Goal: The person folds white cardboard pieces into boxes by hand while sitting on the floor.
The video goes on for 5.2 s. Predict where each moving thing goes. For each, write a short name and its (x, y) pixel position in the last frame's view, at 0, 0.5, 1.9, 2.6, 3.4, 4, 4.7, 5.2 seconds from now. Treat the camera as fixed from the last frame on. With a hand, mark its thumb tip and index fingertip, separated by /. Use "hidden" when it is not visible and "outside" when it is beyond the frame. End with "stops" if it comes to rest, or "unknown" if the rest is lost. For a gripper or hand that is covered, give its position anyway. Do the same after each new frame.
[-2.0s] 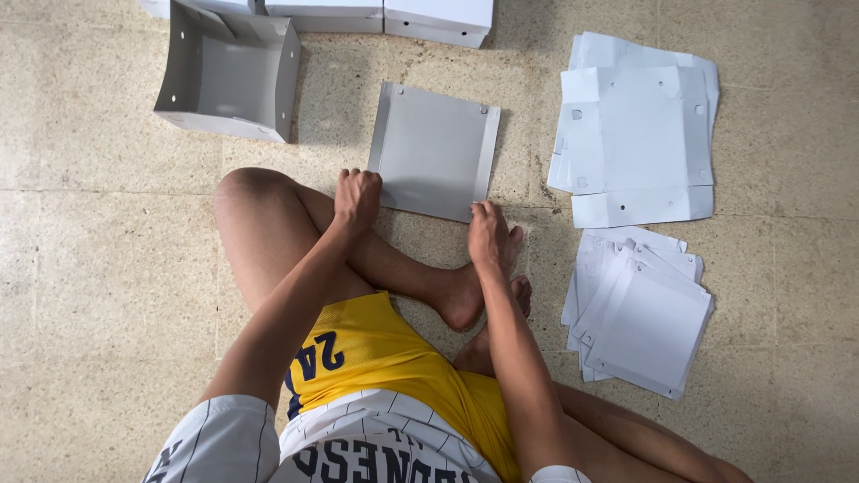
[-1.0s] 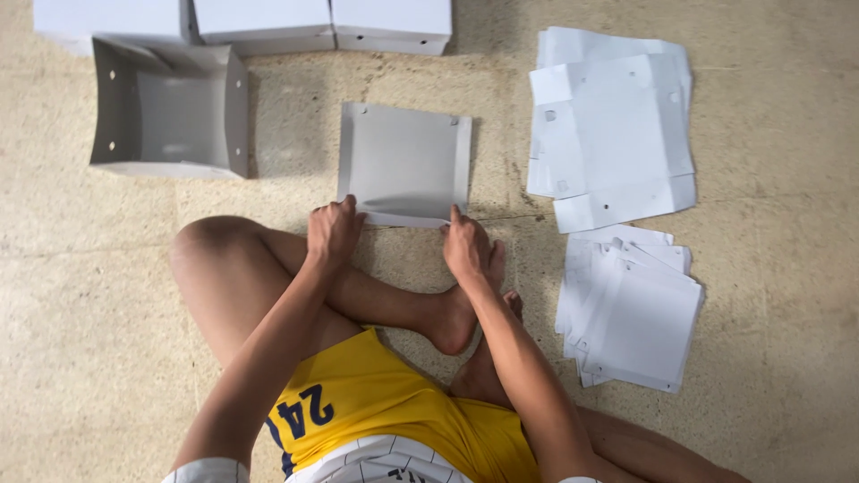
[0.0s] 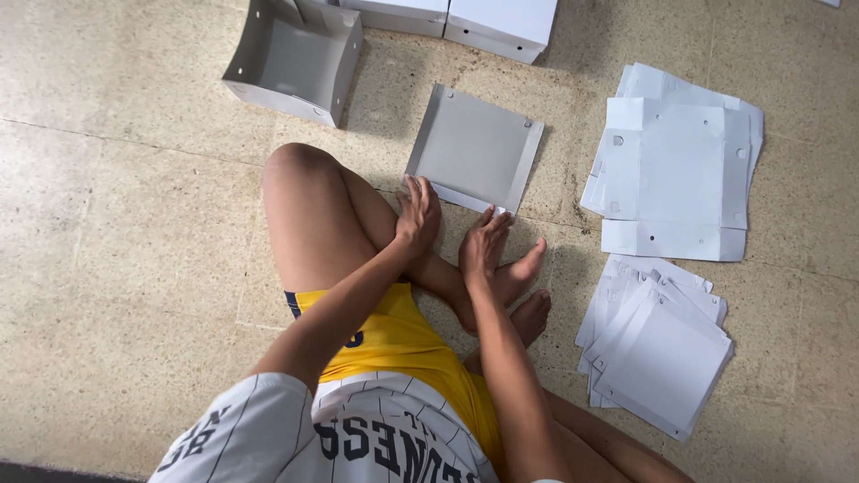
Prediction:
left hand: (431, 202)/(424, 187) (434, 214)/(445, 186) (442, 209)/(447, 180) (449, 214)/(451, 178) (465, 221)/(482, 196) (459, 226)/(461, 199) (455, 240)/(462, 204) (425, 223)/(446, 185)
right hand: (477, 233)/(494, 209) (475, 230)/(477, 197) (468, 229)/(472, 193) (456, 223)/(480, 191) (466, 219)/(498, 197) (475, 216)/(491, 200) (468, 220)/(479, 200) (467, 223)/(472, 201)

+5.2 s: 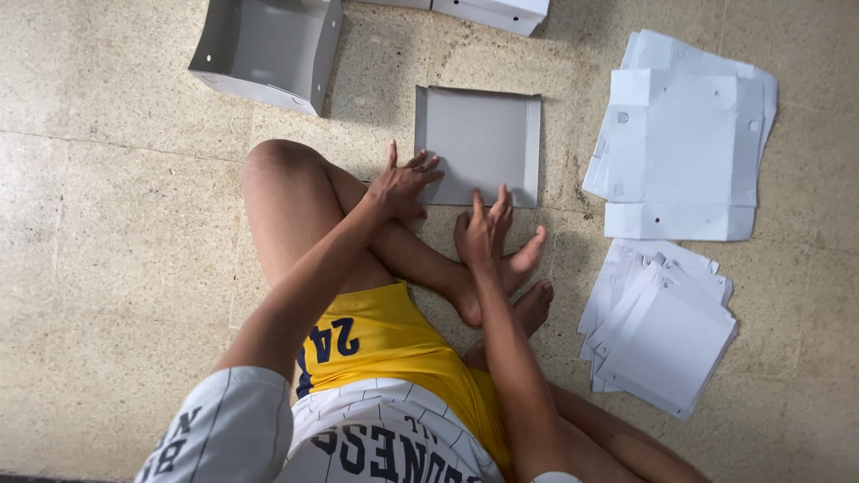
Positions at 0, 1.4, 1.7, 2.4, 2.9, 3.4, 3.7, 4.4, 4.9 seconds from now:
shallow cardboard box lid: (478, 148) (475, 138) (476, 138) (477, 132) (469, 119) (465, 126) (465, 126) (456, 124) (456, 130)
left hand: (425, 216)/(446, 175) (396, 161)/(406, 149) (403, 170)/(406, 173) (424, 166)/(414, 155) (428, 161)/(420, 173) (449, 184)/(458, 170) (446, 178)/(473, 166) stops
right hand: (469, 216)/(474, 193) (519, 194)/(523, 183) (499, 211)/(510, 186) (501, 186)/(518, 170) (494, 189)/(503, 158) (511, 160)/(519, 129) (504, 158)/(520, 123) (455, 182)/(452, 181) (452, 185)/(450, 184)

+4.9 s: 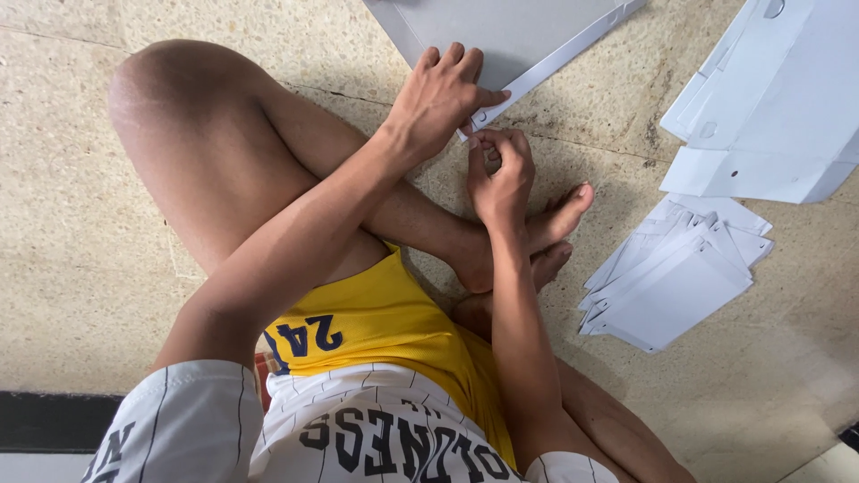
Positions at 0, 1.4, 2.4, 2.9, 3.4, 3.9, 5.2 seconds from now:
shallow cardboard box lid: (497, 30) (495, 28) (495, 14) (493, 1) (488, 9) (489, 6) (516, 53)
left hand: (476, 111)/(507, 89) (466, 121)/(505, 89) (457, 102)/(485, 92) (463, 104)/(481, 98) (458, 107)/(489, 95) (442, 123)/(474, 103) (455, 151)/(457, 140)
right hand: (477, 138)/(474, 135) (486, 129)/(483, 128) (586, 50)/(577, 41) (613, 31)/(606, 32) (618, 20)/(620, 9) (618, 50)/(630, 16) (587, 141)/(624, 123)

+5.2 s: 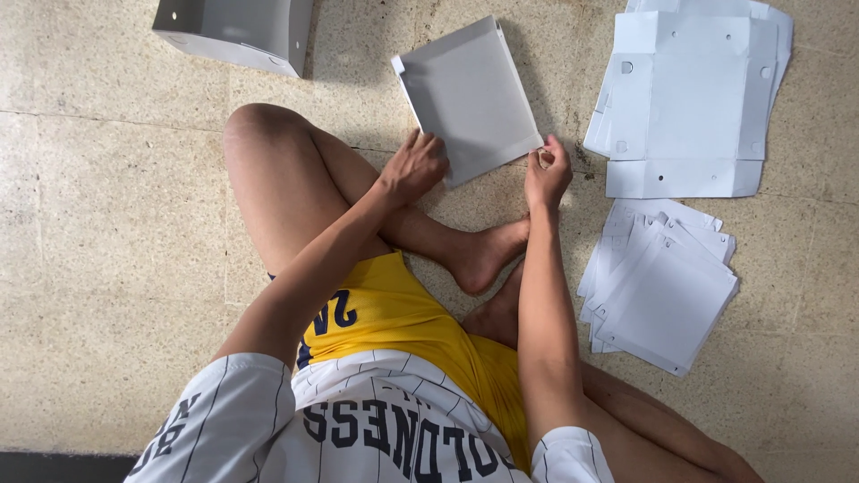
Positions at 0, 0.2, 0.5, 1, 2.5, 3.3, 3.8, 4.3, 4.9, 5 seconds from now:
shallow cardboard box lid: (467, 102) (464, 91) (459, 85) (463, 84) (470, 79) (471, 86) (462, 94) (441, 88) (451, 51) (460, 57)
left hand: (440, 173)/(440, 165) (426, 149)/(418, 117) (409, 156)/(408, 108) (405, 142)/(405, 110) (408, 136)/(402, 116) (404, 128)/(399, 116) (450, 165)/(454, 141) (453, 180)/(446, 173) (408, 115)/(411, 115) (411, 115)/(413, 113)
right hand: (531, 153)/(554, 137) (524, 150)/(529, 148) (514, 154)/(518, 151) (503, 156)/(512, 154) (507, 155)/(510, 137) (508, 158)/(518, 137) (484, 172)/(493, 164) (459, 172)/(457, 170) (512, 157)/(539, 140) (529, 155)/(549, 141)

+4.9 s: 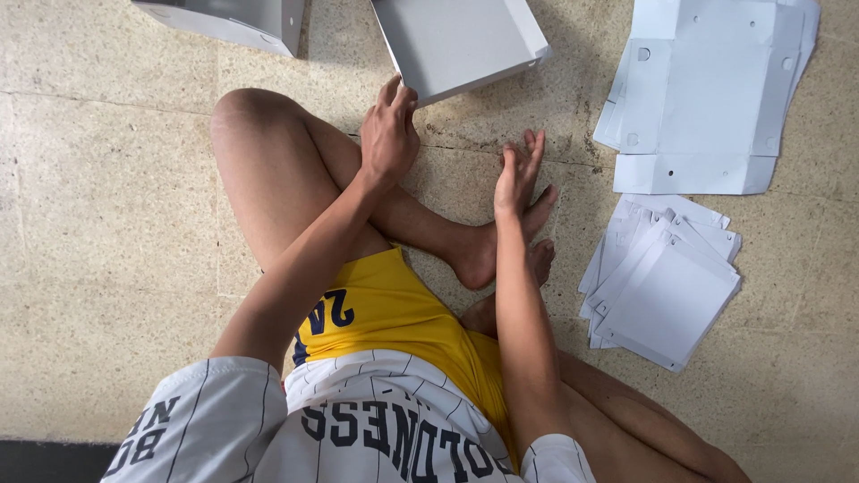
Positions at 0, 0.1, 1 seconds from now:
shallow cardboard box lid: (456, 34) (466, 40) (482, 68)
left hand: (409, 103)/(412, 103) (411, 103)/(414, 101) (411, 124)/(414, 82)
right hand: (517, 149)/(545, 131) (536, 148)/(557, 132) (521, 141)/(531, 129)

